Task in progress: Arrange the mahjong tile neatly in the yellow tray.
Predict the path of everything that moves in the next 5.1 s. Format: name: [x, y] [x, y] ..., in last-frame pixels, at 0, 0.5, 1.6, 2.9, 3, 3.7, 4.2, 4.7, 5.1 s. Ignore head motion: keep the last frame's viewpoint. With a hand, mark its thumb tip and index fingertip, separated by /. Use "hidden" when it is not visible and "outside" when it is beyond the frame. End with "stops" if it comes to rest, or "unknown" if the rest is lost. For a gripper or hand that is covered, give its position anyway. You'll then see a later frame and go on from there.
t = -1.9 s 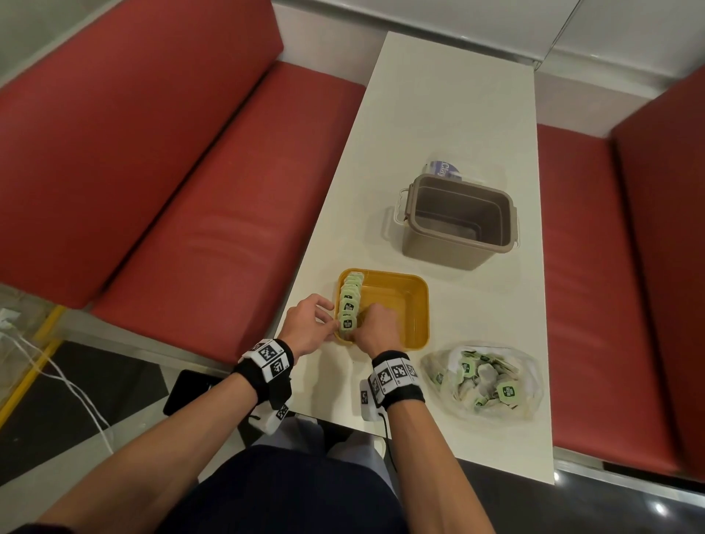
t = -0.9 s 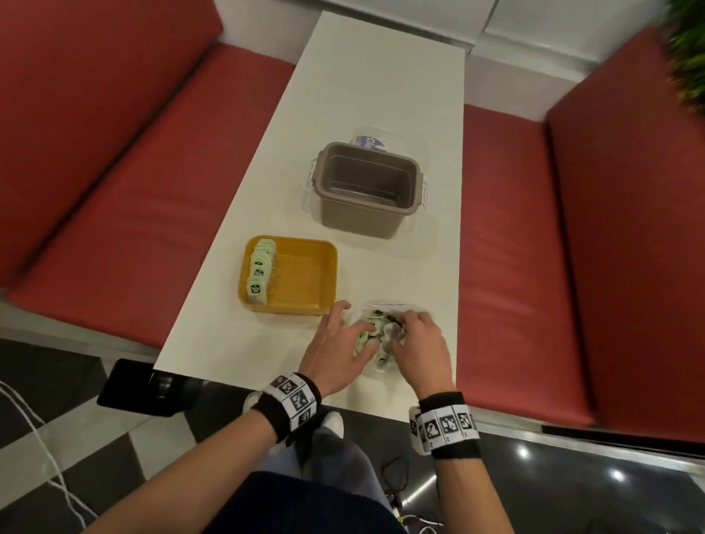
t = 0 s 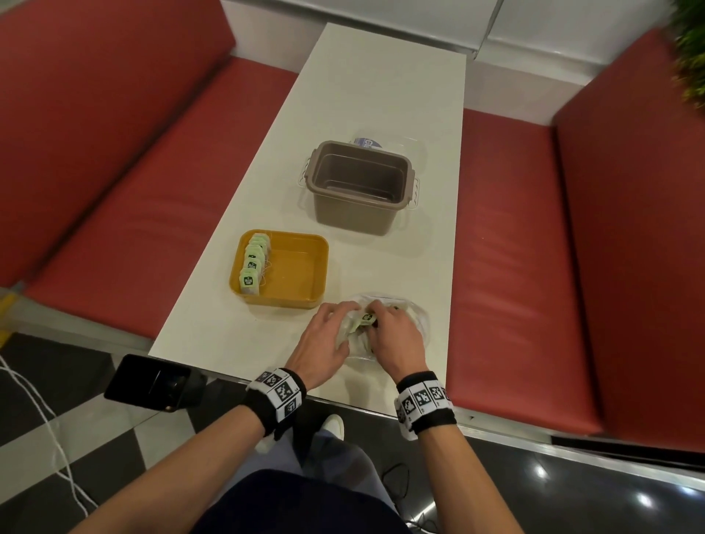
bunch of pale green tiles: hidden hidden [365, 325] [336, 263] [322, 262] [232, 235] [196, 224] [174, 218] [190, 209]
pale green mahjong tile: hidden hidden hidden hidden hidden hidden hidden [228, 191] [237, 204]
left hand: [343, 343]/[358, 309] [341, 338]/[355, 309] [348, 337]/[358, 310] [316, 229]/[342, 230] [326, 235]/[338, 235] [232, 205]/[252, 218] [209, 199]/[217, 207] [205, 206]/[193, 212] [222, 204]/[231, 196]
right hand: [373, 327]/[370, 319] [362, 348]/[356, 321] [376, 335]/[373, 326] [346, 255]/[350, 248] [327, 258]/[331, 255] [249, 218]/[247, 206] [216, 206]/[225, 219] [240, 192]/[246, 186] [238, 210]/[223, 207]

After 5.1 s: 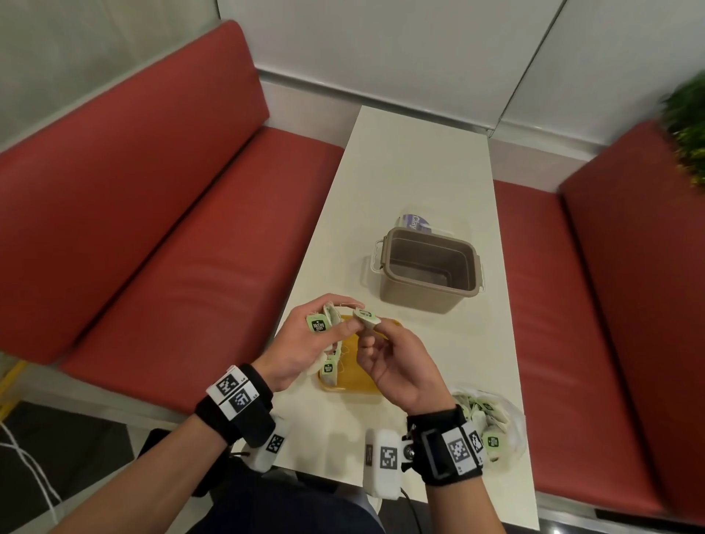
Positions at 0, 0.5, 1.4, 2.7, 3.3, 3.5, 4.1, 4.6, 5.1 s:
bunch of pale green tiles: [323, 323] [335, 318] [335, 330] [305, 357] [314, 338] [317, 336] [310, 330] [319, 333] [331, 343]
pale green mahjong tile: [367, 317] [365, 311] [365, 317] [351, 327] [352, 326] [353, 325] [355, 323] hidden hidden
pale green mahjong tile: hidden hidden hidden hidden hidden hidden [340, 314] [357, 318] [355, 325]
left hand: [358, 320]/[358, 308] [366, 313]/[357, 313] [365, 326]/[357, 326] [320, 360]/[317, 349] [345, 338]/[326, 327] [347, 336]/[330, 325] [337, 320]/[338, 323] [348, 325]/[348, 316] [359, 339]/[360, 335]
right hand: [364, 321]/[355, 320] [377, 294]/[368, 326] [370, 308]/[373, 305] [360, 332]/[357, 336] [329, 316]/[333, 319] [332, 316]/[332, 309] [360, 310]/[352, 307] [358, 308]/[356, 303] [353, 314]/[352, 314]

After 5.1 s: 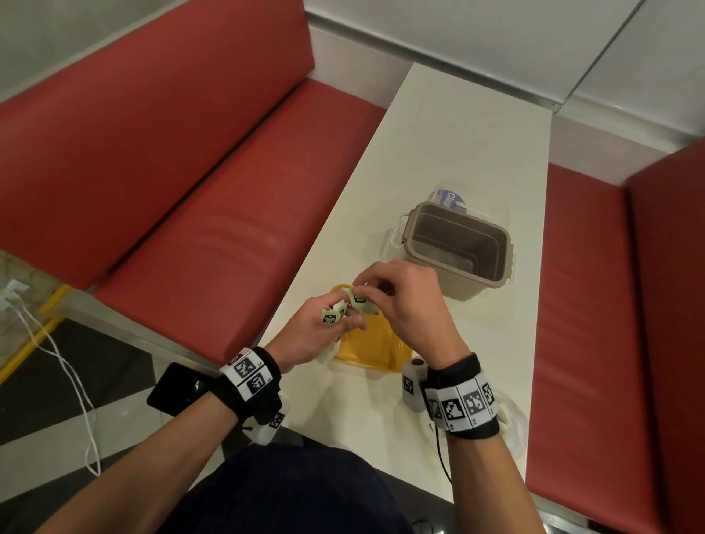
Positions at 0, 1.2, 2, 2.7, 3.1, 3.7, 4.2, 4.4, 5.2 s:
bunch of pale green tiles: [333, 314] [296, 327] [306, 322] [311, 331] [303, 322] [310, 311] [294, 324] [295, 327] [305, 322]
pale green mahjong tile: hidden hidden hidden [334, 310] [343, 301] [351, 299] [369, 308] [361, 306] [361, 304]
left hand: [363, 314]/[365, 310] [322, 324]/[311, 331] [335, 319]/[322, 319] [347, 330]/[342, 320] [333, 314]/[332, 312] [339, 306]/[337, 303] [318, 317]/[311, 322] [317, 320]/[311, 323] [317, 325]/[315, 311]
right hand: [358, 287]/[358, 287] [375, 295]/[368, 291] [369, 305]/[366, 299] [341, 304]/[348, 303] [351, 295]/[350, 294] [365, 296]/[361, 294] [379, 301]/[373, 300] [371, 300]/[364, 299] [361, 311]/[369, 314]

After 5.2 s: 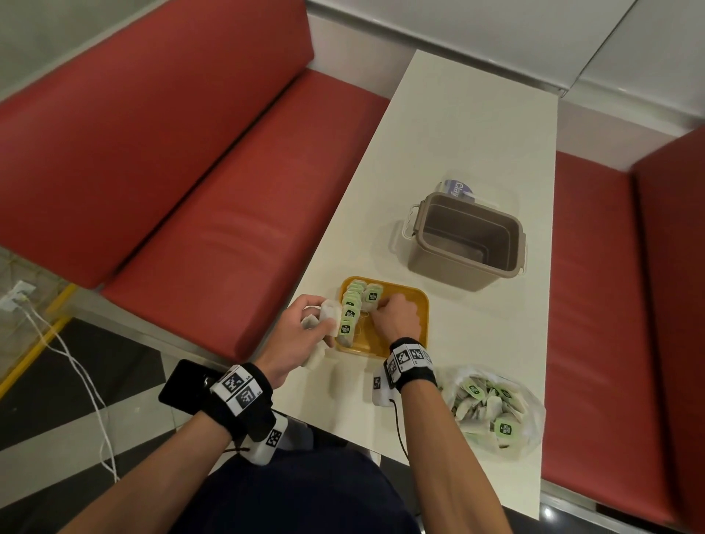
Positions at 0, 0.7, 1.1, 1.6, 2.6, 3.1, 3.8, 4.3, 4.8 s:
bunch of pale green tiles: [321, 317] [322, 312] [312, 312] [315, 314] [319, 331] [320, 330] [319, 334] [320, 315] [321, 292]
pale green mahjong tile: hidden [343, 304] [358, 300] [359, 298] [349, 333] [349, 337] stops
pale green mahjong tile: hidden hidden hidden hidden hidden hidden hidden [334, 316] [361, 286]
left hand: [332, 320]/[330, 305] [354, 312]/[348, 299] [345, 309]/[341, 296] [344, 309]/[342, 306] [336, 330]/[331, 331] [338, 331]/[331, 331] [326, 298]/[327, 314] [327, 282]/[339, 293] [352, 285]/[351, 285]
right hand: [373, 304]/[381, 307] [348, 284]/[356, 293] [363, 297]/[367, 284] [361, 309]/[371, 295] [336, 338]/[362, 317] [356, 331]/[367, 311] [364, 318]/[373, 305] [343, 313]/[345, 301] [363, 299]/[370, 293]

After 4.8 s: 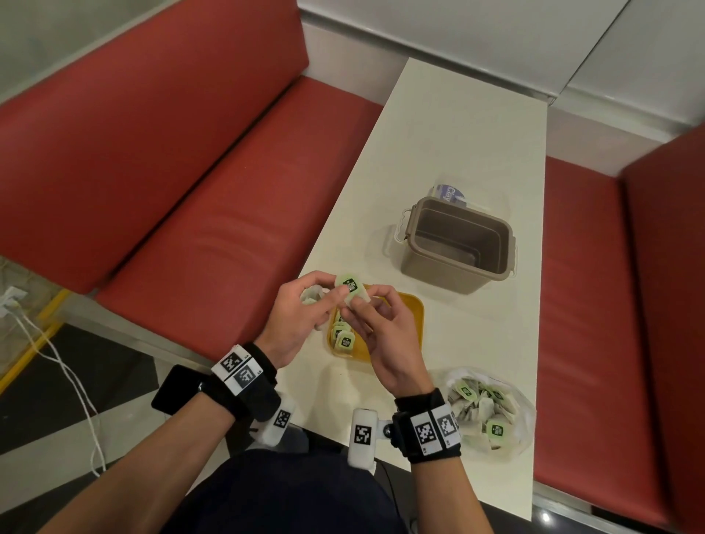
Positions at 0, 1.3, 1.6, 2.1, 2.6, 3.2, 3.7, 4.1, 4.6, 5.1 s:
bunch of pale green tiles: [313, 295] [320, 309] [306, 321] [299, 330] [311, 324] [308, 313] hidden hidden hidden hidden
pale green mahjong tile: [352, 288] [371, 292] [377, 308] [365, 311] hidden hidden hidden [363, 315] stops
pale green mahjong tile: hidden hidden hidden hidden hidden [338, 299] [350, 302] [353, 294] [355, 293] [384, 291]
pale green mahjong tile: hidden hidden hidden hidden hidden hidden hidden [309, 309] [312, 309] [310, 323]
left hand: [344, 288]/[343, 288] [350, 303]/[346, 305] [331, 320]/[329, 319] [322, 327]/[319, 322] [315, 285]/[328, 291] [318, 278]/[331, 297] [338, 293]/[342, 292] [343, 310]/[340, 289] [345, 298]/[342, 297] [339, 308]/[335, 306]
right hand: [355, 302]/[361, 296] [383, 287]/[387, 288] [384, 305]/[385, 302] [373, 306]/[373, 301] [329, 312]/[340, 315] [350, 298]/[350, 298] [361, 281]/[357, 299] [365, 292]/[368, 285] [366, 290]/[370, 290] [393, 288]/[396, 289]

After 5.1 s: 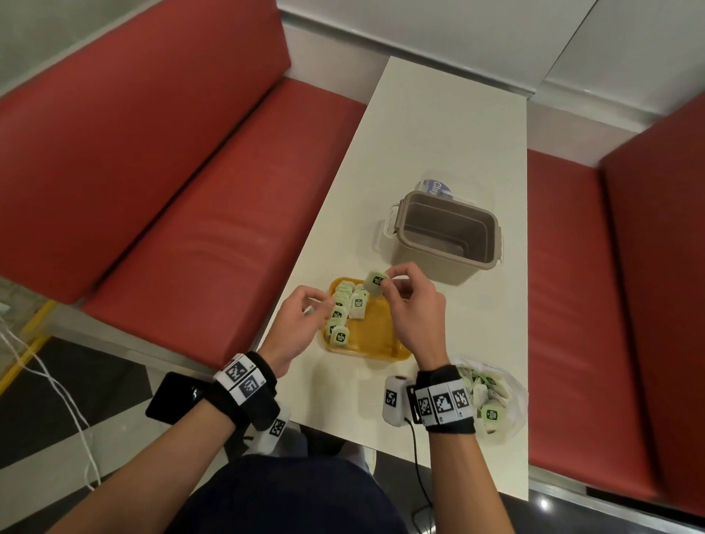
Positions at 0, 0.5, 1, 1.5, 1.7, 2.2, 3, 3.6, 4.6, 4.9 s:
pale green mahjong tile: [376, 283] [356, 312] [357, 309] [357, 309] [356, 308] [356, 308] hidden hidden hidden hidden
pale green mahjong tile: [304, 318] [303, 330] [315, 313] [325, 298] [341, 283] [347, 285] [356, 313] [357, 307] [371, 316] [371, 316]
left hand: [332, 302]/[328, 300] [304, 330]/[304, 319] [321, 319]/[309, 312] [336, 305]/[322, 295] [340, 302]/[327, 274] [345, 303]/[345, 289] [326, 319]/[327, 300] [324, 324]/[329, 302] [459, 410]/[458, 390] [449, 412]/[448, 377]
right hand: [385, 280]/[387, 281] [363, 308]/[361, 307] [366, 300]/[371, 296] [334, 285]/[342, 295] [351, 278]/[358, 281] [356, 282]/[358, 279] [361, 311]/[361, 313] [356, 319]/[359, 307] [474, 402]/[467, 386] [463, 391]/[453, 380]

